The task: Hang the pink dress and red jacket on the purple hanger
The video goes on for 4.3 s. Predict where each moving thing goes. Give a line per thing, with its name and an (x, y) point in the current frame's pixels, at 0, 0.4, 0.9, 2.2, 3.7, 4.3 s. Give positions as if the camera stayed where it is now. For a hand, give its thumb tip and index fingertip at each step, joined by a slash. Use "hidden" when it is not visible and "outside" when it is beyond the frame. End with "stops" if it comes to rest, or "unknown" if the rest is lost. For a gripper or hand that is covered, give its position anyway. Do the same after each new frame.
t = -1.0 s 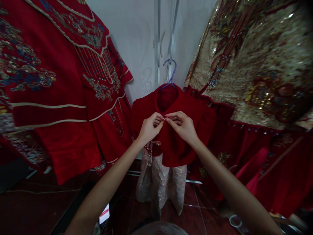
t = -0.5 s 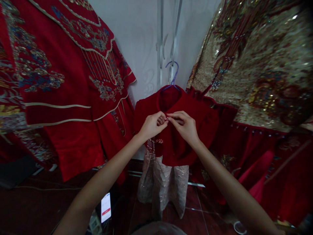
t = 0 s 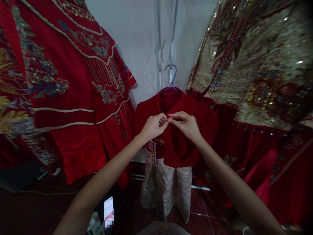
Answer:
left hand: (168, 122)/(168, 122) (167, 124)/(168, 125) (170, 124)/(174, 124) (155, 133)/(152, 130) (157, 132)/(155, 129) (156, 139)/(155, 136)
right hand: (170, 121)/(168, 116) (170, 124)/(169, 115) (169, 131)/(173, 114) (166, 136)/(162, 134) (160, 130)/(157, 129) (168, 137)/(165, 135)

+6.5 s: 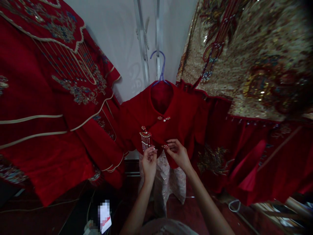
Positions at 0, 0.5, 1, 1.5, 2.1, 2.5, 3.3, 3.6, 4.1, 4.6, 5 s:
left hand: (156, 151)/(154, 147) (153, 151)/(152, 150) (155, 153)/(153, 150) (154, 155)/(154, 152) (153, 154)/(155, 150) (157, 154)/(157, 146) (157, 154)/(157, 153) (155, 155)/(154, 155) (144, 134)/(146, 131) (149, 130)/(150, 129) (164, 123)/(163, 118)
right hand: (166, 147)/(168, 143) (159, 151)/(159, 148) (157, 150)/(157, 147) (158, 151)/(158, 149) (169, 157)/(169, 154) (161, 150)/(163, 142) (161, 150)/(161, 147) (157, 156)/(159, 152) (165, 155)/(163, 152) (162, 157)/(160, 154) (177, 172)/(178, 170)

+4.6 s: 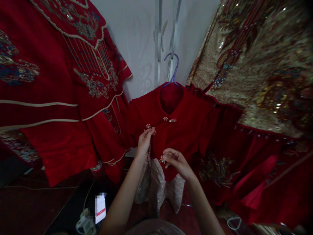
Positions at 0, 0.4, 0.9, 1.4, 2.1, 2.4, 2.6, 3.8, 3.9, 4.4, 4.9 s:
red jacket with beaded clasps: (171, 126) (174, 127) (173, 127) (169, 114) (124, 133) (120, 143) (129, 144) (123, 144) (121, 147) (160, 184) (160, 151)
pink sleeveless dress: (160, 186) (160, 186) (160, 186) (160, 186) (166, 156) (167, 153) (167, 152) (162, 161) (161, 166) (196, 180) (198, 183)
left hand: (154, 129)/(155, 129) (170, 124)/(169, 119) (168, 118)/(169, 118) (136, 108)/(138, 96) (121, 103)/(118, 103) (129, 116)/(129, 116) (141, 109)/(141, 109) (121, 112)/(120, 112) (122, 118)/(121, 117) (177, 149)/(186, 151) (176, 124)/(179, 123)
right hand: (164, 158)/(162, 154) (178, 174)/(178, 172) (188, 149)/(186, 151) (173, 123)/(194, 105) (197, 103)/(198, 105) (197, 102)/(198, 105) (198, 103)/(198, 106) (210, 118)/(208, 117) (212, 127)/(209, 127) (220, 131)/(215, 131) (240, 124)/(235, 126)

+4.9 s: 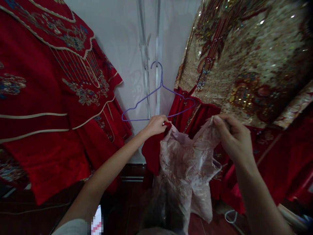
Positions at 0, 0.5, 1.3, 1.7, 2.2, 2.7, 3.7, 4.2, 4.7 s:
red jacket with beaded clasps: (153, 152) (147, 162) (149, 161) (115, 154) (109, 154) (111, 152) (114, 156) (121, 155) (117, 152)
pink sleeveless dress: (185, 176) (184, 177) (177, 170) (163, 165) (157, 164) (158, 161) (163, 161) (164, 160) (159, 157)
left hand: (166, 125)/(169, 124) (157, 134)/(162, 135) (158, 131)/(160, 131) (114, 124)/(113, 122) (111, 121)/(110, 118) (114, 119)/(113, 116) (115, 126)/(113, 125) (133, 118)/(130, 112) (116, 118)/(116, 119)
right hand: (215, 120)/(212, 122) (222, 111)/(219, 111) (190, 102)/(188, 105) (193, 99)/(193, 102) (191, 100)/(191, 105) (190, 101)/(191, 104) (190, 100)/(192, 105) (188, 101)/(191, 106) (187, 102)/(189, 106)

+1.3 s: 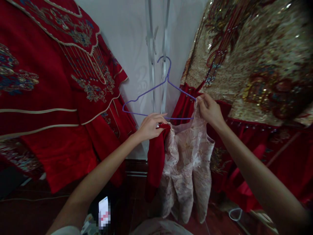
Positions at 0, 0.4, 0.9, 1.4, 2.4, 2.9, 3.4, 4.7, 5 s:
red jacket with beaded clasps: (156, 157) (122, 149) (117, 149) (118, 147) (121, 151) (128, 151) (124, 147) (122, 147) (123, 143)
pink sleeveless dress: (186, 166) (171, 161) (165, 160) (167, 157) (172, 158) (172, 157) (168, 154) (166, 155) (165, 153)
left hand: (165, 127)/(168, 128) (121, 120)/(120, 118) (118, 117)/(117, 114) (122, 115)/(120, 112) (122, 122)/(120, 121) (140, 114)/(135, 108) (123, 115)/(123, 115) (120, 109)/(119, 109) (135, 101)/(134, 100)

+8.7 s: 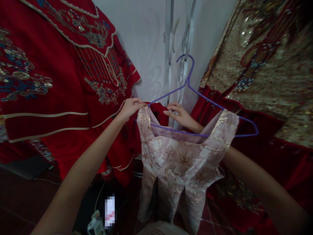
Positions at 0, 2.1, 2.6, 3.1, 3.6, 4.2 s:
red jacket with beaded clasps: (154, 116) (170, 118) (177, 118) (180, 117) (181, 119) (180, 125)
left hand: (147, 104)/(143, 106) (145, 109)/(141, 110) (145, 107)/(143, 107) (146, 108)/(142, 107) (141, 115)/(138, 112) (176, 127)/(175, 124)
right hand: (164, 112)/(164, 113) (221, 113)/(219, 114) unknown

